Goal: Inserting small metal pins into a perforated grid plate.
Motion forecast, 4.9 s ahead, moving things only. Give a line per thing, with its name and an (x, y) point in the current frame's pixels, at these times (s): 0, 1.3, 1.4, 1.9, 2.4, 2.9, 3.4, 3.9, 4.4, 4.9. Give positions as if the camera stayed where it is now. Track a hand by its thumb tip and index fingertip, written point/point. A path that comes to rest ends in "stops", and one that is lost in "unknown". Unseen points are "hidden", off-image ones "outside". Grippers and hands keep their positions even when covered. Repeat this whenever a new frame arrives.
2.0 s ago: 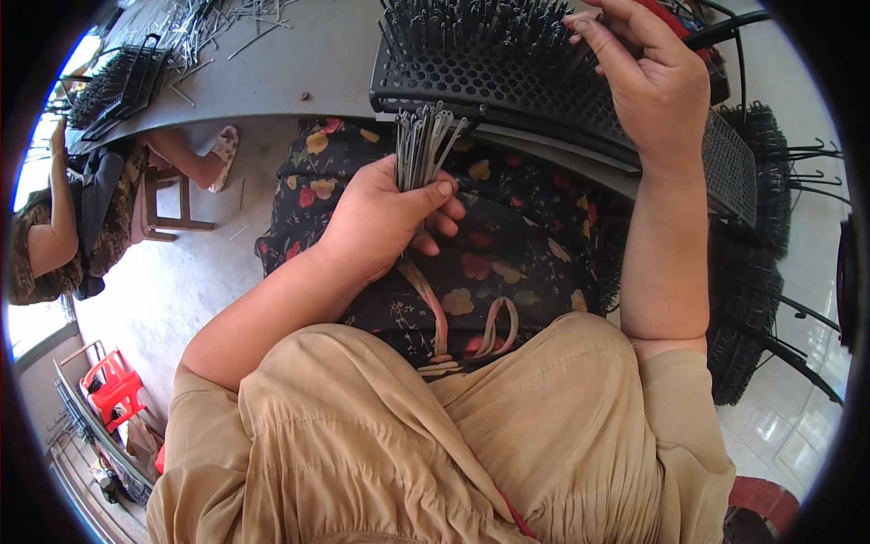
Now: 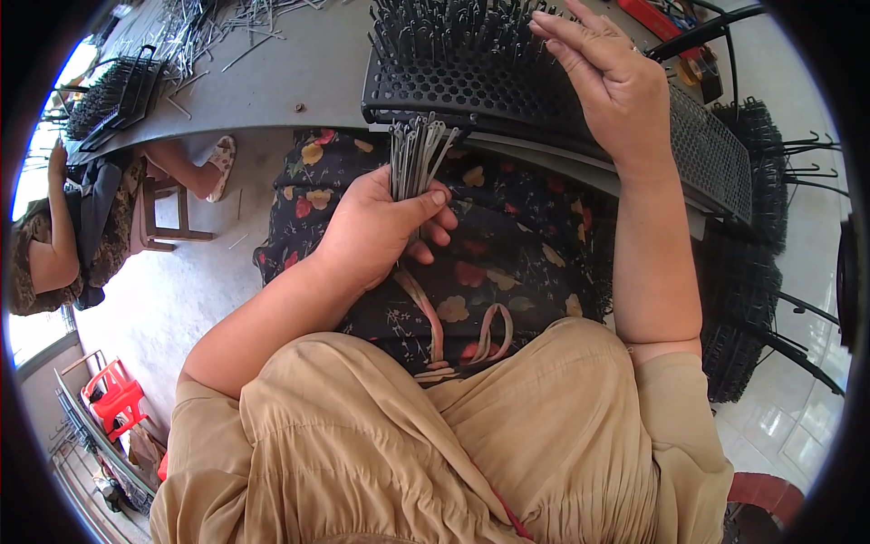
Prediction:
bundle of metal pins: (415, 160) (418, 164) (419, 165) (426, 163) (470, 116) (480, 152) (470, 150) (462, 148) stops
thin metal pin: hidden hidden hidden (470, 167) (510, 146) (613, 72) hidden hidden hidden hidden
thin metal pin: hidden hidden hidden hidden hidden hidden (510, 153) (511, 155) (630, 78) (616, 69)
right hand: (564, 42)/(557, 17) (554, 49)/(540, 25) (555, 49)/(541, 28) (568, 70)/(557, 36) (545, 125)/(540, 106) (618, 72)/(657, 59) (596, 73)/(601, 60) (520, 160)/(518, 146) (624, 76)/(668, 71) (624, 71)/(650, 53)

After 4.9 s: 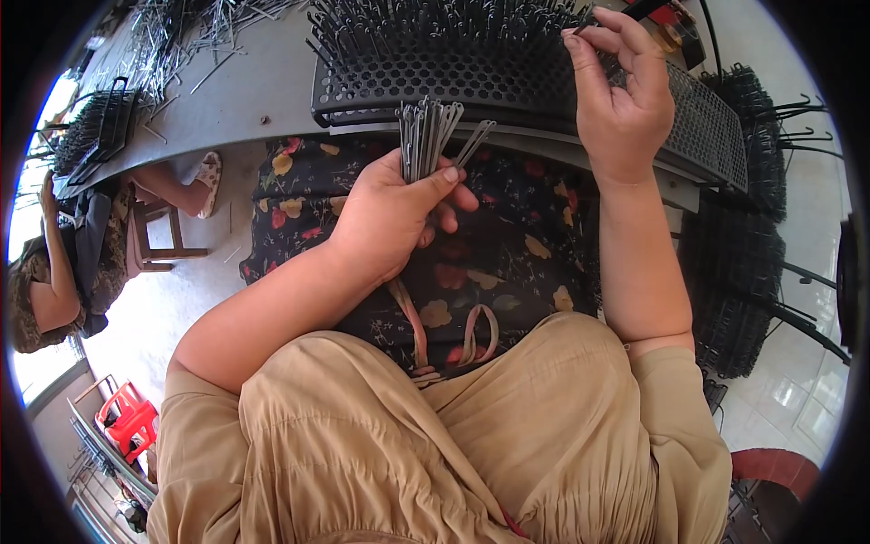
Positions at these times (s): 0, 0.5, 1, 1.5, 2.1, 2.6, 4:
bundle of metal pins: (424, 144) (421, 141) (434, 145) (435, 145) (441, 148) (443, 151) hidden
thin metal pin: (474, 144) (471, 140) (596, 70) (613, 63) (582, 65) hidden hidden
right hand: (581, 36)/(605, 11) (575, 44)/(579, 36) (651, 64)/(668, 63) (670, 65)/(677, 59) (623, 64)/(626, 54) (580, 20)/(573, 5) (641, 62)/(650, 40)

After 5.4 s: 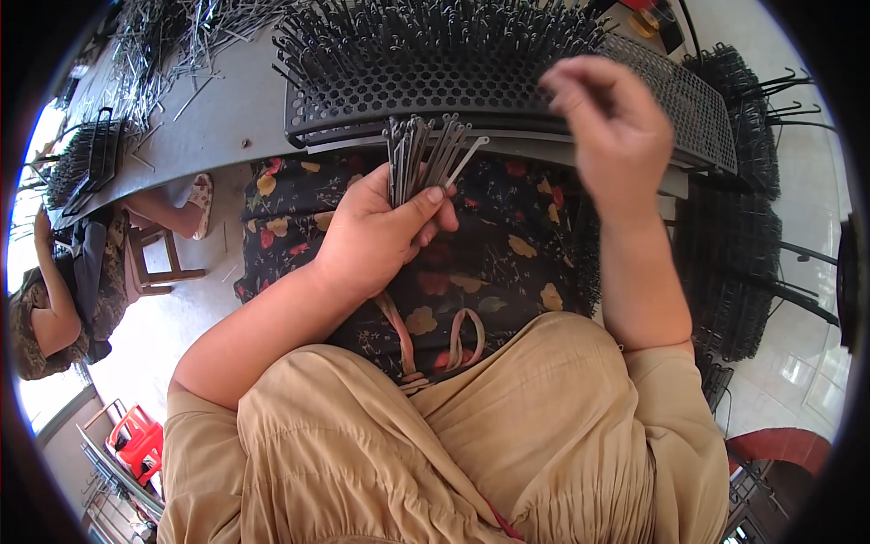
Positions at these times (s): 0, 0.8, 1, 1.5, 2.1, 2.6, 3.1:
bundle of metal pins: (415, 163) (415, 161) (412, 166) (420, 170) (419, 167) (404, 173) (322, 174)
thin metal pin: (462, 165) (462, 183) (596, 85) (597, 68) (611, 42) hidden hidden
left hand: (439, 191)/(444, 191) (445, 191)/(451, 183) (440, 194)/(445, 193) (445, 198)/(449, 198) (439, 194)/(449, 193) (420, 205)/(429, 199) (362, 196)/(371, 202)
right hand: (557, 85)/(556, 66) (490, 144)/(493, 111) (642, 75)/(654, 66) (612, 62)/(620, 46) (604, 43)/(610, 13) (605, 58)/(604, 34) (529, 71)/(525, 48)

